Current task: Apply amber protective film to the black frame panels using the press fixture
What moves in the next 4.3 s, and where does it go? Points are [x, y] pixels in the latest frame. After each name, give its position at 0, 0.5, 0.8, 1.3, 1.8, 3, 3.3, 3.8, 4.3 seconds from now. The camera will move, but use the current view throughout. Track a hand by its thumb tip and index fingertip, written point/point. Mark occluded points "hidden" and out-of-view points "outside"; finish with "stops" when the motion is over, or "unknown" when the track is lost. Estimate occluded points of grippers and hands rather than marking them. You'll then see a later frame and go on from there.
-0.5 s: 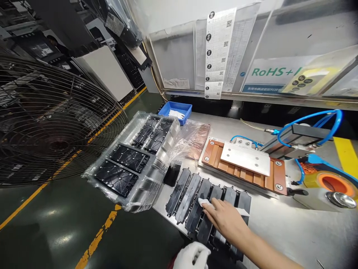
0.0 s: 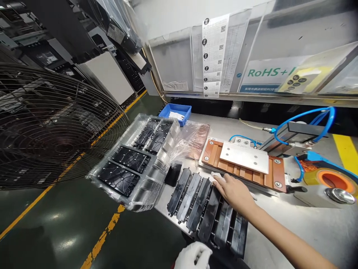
white wiping cloth: [216, 176] [198, 194] [203, 175] [245, 188] [237, 211] [268, 208] [265, 212] [268, 215] [265, 209]
black frame panel: [179, 191] [179, 191] [179, 191] [181, 189] [185, 183] [189, 187] [192, 187] [201, 200] [201, 206]
black frame panel: [189, 197] [189, 197] [189, 197] [189, 197] [189, 197] [189, 197] [196, 203] [211, 211] [213, 213]
black frame panel: [199, 205] [199, 205] [199, 205] [199, 205] [199, 205] [199, 205] [207, 211] [224, 220] [227, 221]
black frame panel: [210, 214] [210, 214] [210, 214] [210, 214] [210, 214] [210, 214] [223, 219] [241, 229] [242, 231]
black frame panel: [224, 221] [224, 221] [224, 221] [224, 221] [224, 221] [224, 221] [241, 225] [259, 236] [259, 239]
black frame panel: [239, 232] [239, 232] [239, 232] [239, 232] [239, 232] [239, 232] [259, 231] [281, 249] [281, 260]
right hand: [214, 183]/[213, 178] [197, 198]/[197, 196] [204, 179]/[203, 177] [250, 197]/[240, 189] [241, 220]/[236, 215] [281, 218]/[266, 208] [280, 227]/[263, 214] [280, 230]/[265, 216] [272, 226]/[259, 211]

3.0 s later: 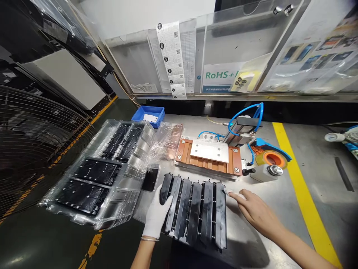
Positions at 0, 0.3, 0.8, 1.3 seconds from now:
black frame panel: [166, 190] [168, 190] [176, 200] [176, 207]
black frame panel: [173, 203] [175, 203] [187, 208] [187, 211]
black frame panel: [183, 208] [185, 209] [198, 214] [199, 215]
black frame panel: [195, 212] [197, 213] [211, 218] [212, 220]
black frame panel: [207, 214] [210, 214] [224, 220] [225, 223]
black frame panel: [220, 215] [224, 216] [239, 227] [240, 236]
left hand: [170, 195]/[161, 185] [172, 196]/[164, 185] [175, 195]/[174, 187] [163, 199]/[166, 194]
right hand: [239, 200]/[229, 194] [239, 208]/[228, 200] [239, 211]/[228, 202] [233, 209]/[224, 198]

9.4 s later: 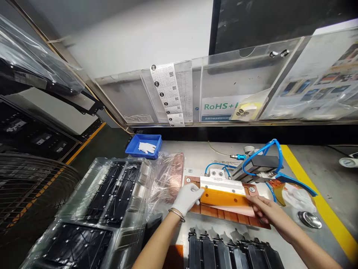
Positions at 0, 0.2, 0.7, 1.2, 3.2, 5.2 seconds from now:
black frame panel: [195, 253] [195, 253] [195, 253] [195, 253] [195, 253] [212, 251]
left hand: [203, 190]/[199, 194] [202, 188]/[198, 191] [203, 186]/[196, 190] [189, 203]/[187, 201] [221, 216]/[220, 208] [178, 241]/[181, 239]
right hand: [245, 195]/[255, 208] [241, 190]/[253, 202] [239, 188]/[251, 198] [282, 212]/[296, 232] unknown

